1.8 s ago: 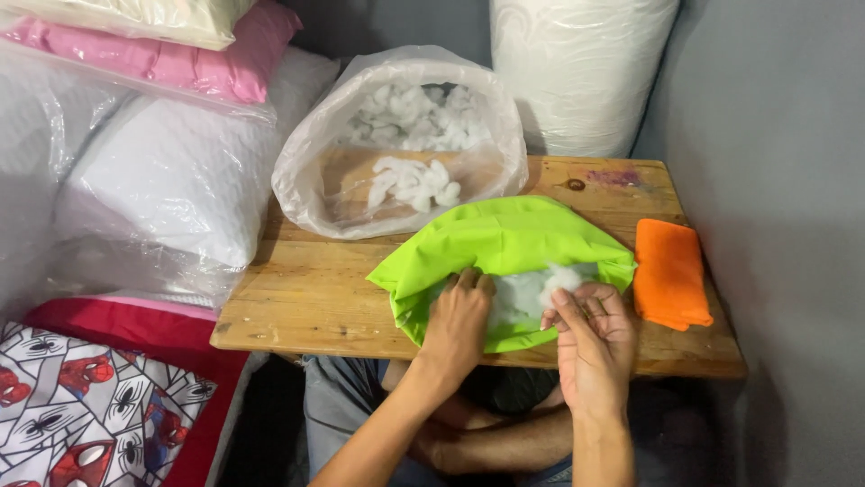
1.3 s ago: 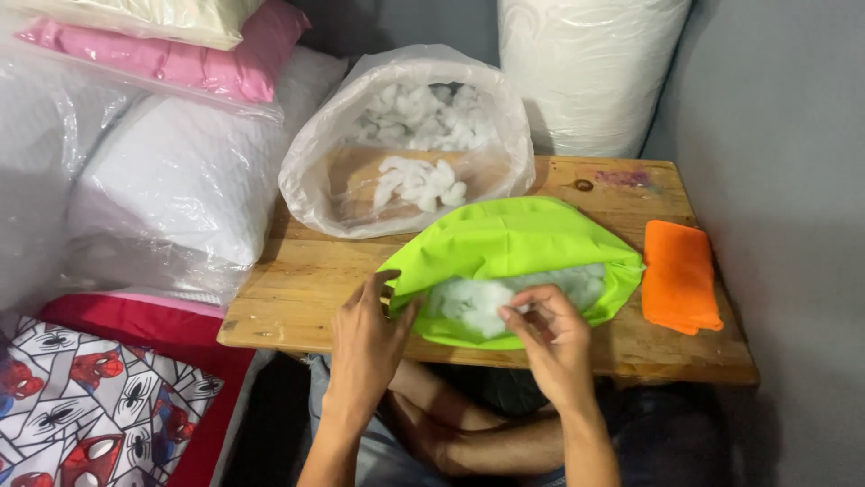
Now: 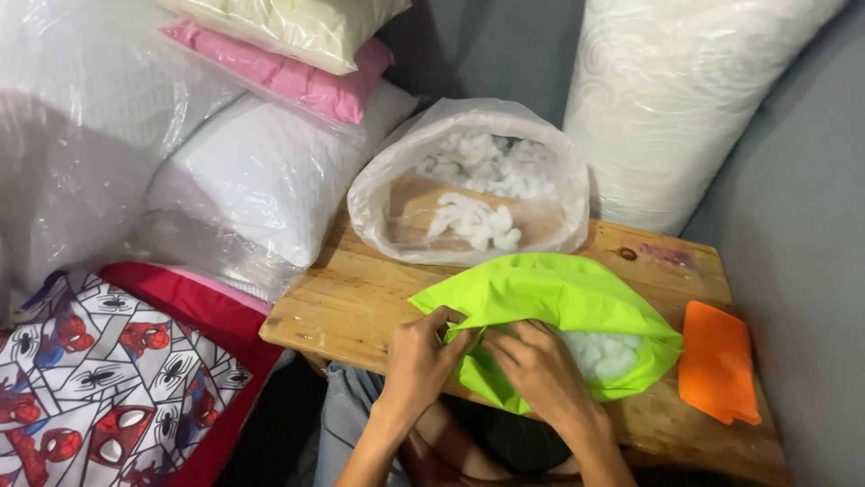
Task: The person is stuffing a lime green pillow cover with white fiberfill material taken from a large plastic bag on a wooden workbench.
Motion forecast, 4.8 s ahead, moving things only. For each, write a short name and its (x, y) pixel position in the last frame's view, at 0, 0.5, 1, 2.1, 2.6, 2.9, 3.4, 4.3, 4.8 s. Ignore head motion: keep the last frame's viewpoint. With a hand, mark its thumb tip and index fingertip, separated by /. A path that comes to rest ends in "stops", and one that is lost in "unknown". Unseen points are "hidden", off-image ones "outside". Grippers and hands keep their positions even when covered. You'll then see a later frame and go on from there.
lime green pillow cover: (551, 318) (523, 313) (523, 313) (523, 313) (523, 313) (523, 313) (537, 317) (522, 319) (522, 319)
clump of white fiberfill: (476, 222) (480, 221) (466, 217) (451, 217) (463, 220) (463, 220) (463, 220) (464, 219) (465, 236)
tuft of white fiberfill: hidden hidden hidden (434, 196) (510, 269) (525, 352) hidden hidden hidden
left hand: (471, 334)/(462, 325) (447, 231)/(440, 208) (432, 197)/(432, 195) (426, 180)/(434, 182) (434, 202)/(433, 190) (441, 225)/(430, 191) (435, 231)/(430, 191) (443, 201)/(443, 199) (462, 223)/(461, 214)
right hand: (491, 348)/(492, 350) (689, 411)/(671, 412) unknown

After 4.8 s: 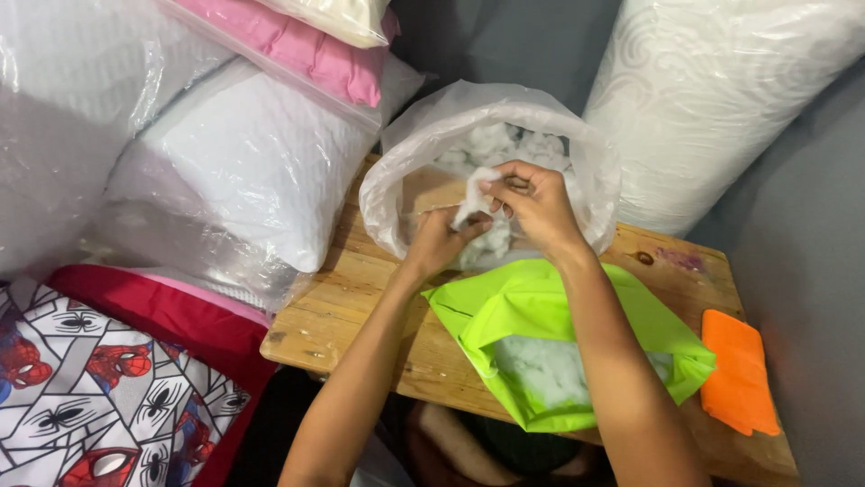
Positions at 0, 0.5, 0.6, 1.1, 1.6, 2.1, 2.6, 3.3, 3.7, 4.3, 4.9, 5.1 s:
lime green pillow cover: (554, 338) (554, 338) (554, 338) (554, 338) (575, 335) (607, 346) (599, 343) (599, 357) (592, 356) (594, 366) stops
clump of white fiberfill: (487, 237) (489, 228) (489, 226) (489, 226) (489, 226) (489, 226) (489, 226) (489, 226) (489, 226) (488, 230) (467, 254) (478, 281)
strand of white fiberfill: (476, 193) (534, 220) (555, 230) (793, 351) (657, 404) hidden hidden hidden hidden hidden hidden hidden
small ball of white fiberfill: hidden hidden hidden hidden hidden hidden hidden hidden hidden hidden (465, 242) (492, 243)
left hand: (491, 226)/(487, 215) (501, 227)/(519, 203) (521, 246)/(526, 216) (488, 282)/(489, 269) (518, 385)/(520, 387) (498, 365)/(480, 391) (483, 353)/(478, 378) (485, 381)/(464, 413) (475, 377)/(458, 408) (487, 269)/(469, 223) (481, 246)/(480, 229) (517, 250)/(518, 226)
right hand: (485, 183)/(484, 175) (556, 218)/(558, 215) (567, 234)/(567, 231) (787, 362)/(800, 350) (653, 408)/(669, 410) (519, 353)/(515, 343) (502, 351)/(494, 334) (515, 355)/(518, 331) (517, 349)/(523, 326) (631, 383)/(630, 362) (569, 341)/(583, 307) (478, 320)/(521, 225)

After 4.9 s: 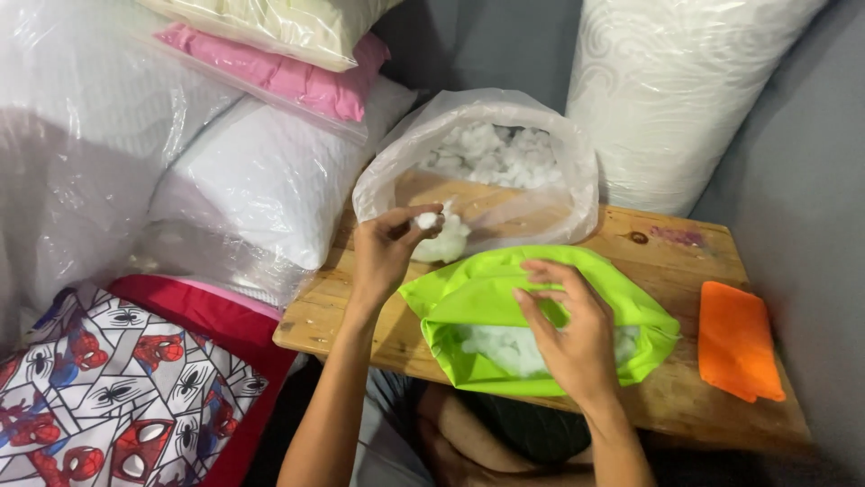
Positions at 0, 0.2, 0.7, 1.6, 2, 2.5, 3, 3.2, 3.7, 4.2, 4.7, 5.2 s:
lime green pillow cover: (534, 314) (534, 314) (534, 314) (543, 314) (538, 313) (535, 310) (552, 311) (550, 304) (550, 311) (554, 310) (551, 311) (537, 308)
clump of white fiberfill: (441, 237) (445, 256) (446, 240) (483, 225) (492, 216) stops
small ball of white fiberfill: (427, 221) (438, 214) (386, 219) (497, 315) hidden hidden hidden hidden hidden hidden hidden hidden
tuft of white fiberfill: hidden hidden hidden (511, 240) (526, 260) (572, 218) (501, 353) hidden hidden hidden hidden hidden
left hand: (440, 223)/(440, 209) (461, 218)/(460, 197) (420, 213)/(416, 192) (496, 327)/(495, 322) (471, 344)/(480, 336) (466, 346)/(488, 323) (463, 330)/(470, 309) (443, 322)/(479, 286) (443, 326)/(479, 275) (458, 337)/(488, 274) (461, 351)/(490, 286) (451, 346)/(478, 303)
right hand: (515, 295)/(526, 264) (436, 284)/(471, 200) (467, 244)/(473, 227) (532, 248)/(530, 237) (531, 272)/(533, 250) (562, 227)/(552, 237) (508, 357)/(510, 368) (508, 315)/(500, 299) (536, 338)/(524, 305) (481, 313)/(488, 270) (485, 319)/(481, 291) (510, 305)/(506, 295)

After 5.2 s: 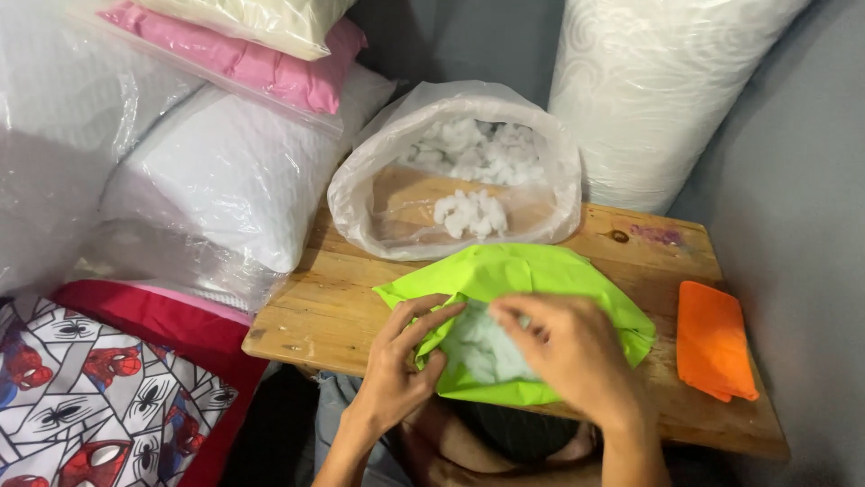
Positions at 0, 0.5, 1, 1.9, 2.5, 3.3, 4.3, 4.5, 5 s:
lime green pillow cover: (520, 311) (502, 307) (501, 312) (501, 312) (501, 312) (501, 312) (525, 316) (524, 314) (515, 309)
clump of white fiberfill: (470, 214) (461, 211) (473, 213) (504, 195) (460, 202) (559, 276) (556, 334) (549, 316) (557, 314)
left hand: (432, 353)/(461, 308) (424, 343)/(439, 344) (422, 292)/(422, 269) (439, 215)/(436, 186) (475, 203)/(474, 183) (468, 223)/(479, 224) (472, 332)/(469, 324) (499, 354)/(476, 341) (470, 329)/(472, 298)
right hand: (493, 310)/(489, 300) (483, 229)/(469, 199) (495, 208)/(487, 196) (527, 190)/(512, 174) (463, 190)/(470, 165) (564, 249)/(569, 248) (548, 341)/(541, 289) (535, 314)/(539, 271) (526, 330)/(538, 289)

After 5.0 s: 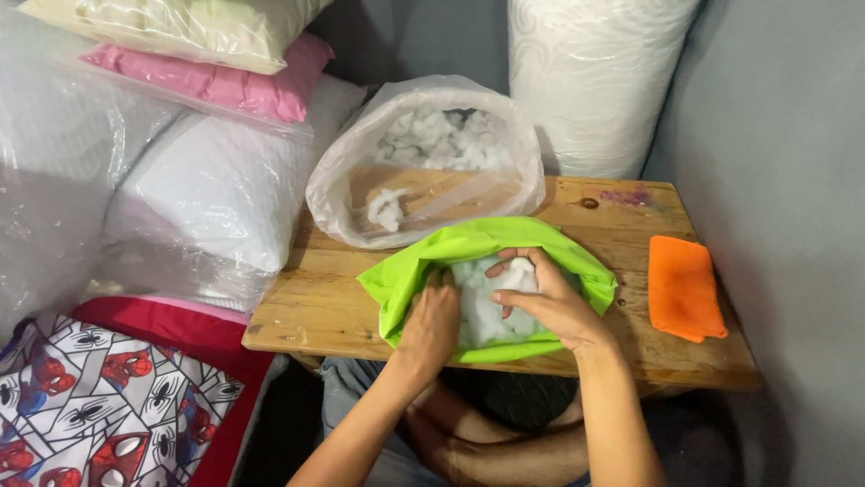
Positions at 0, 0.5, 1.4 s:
clump of white fiberfill: (518, 277) (477, 280) (486, 277)
left hand: (448, 305)/(448, 277) (478, 291)/(464, 264) (476, 300)/(468, 258)
right hand: (491, 295)/(501, 258) (475, 296)/(464, 256) (485, 285)/(484, 263)

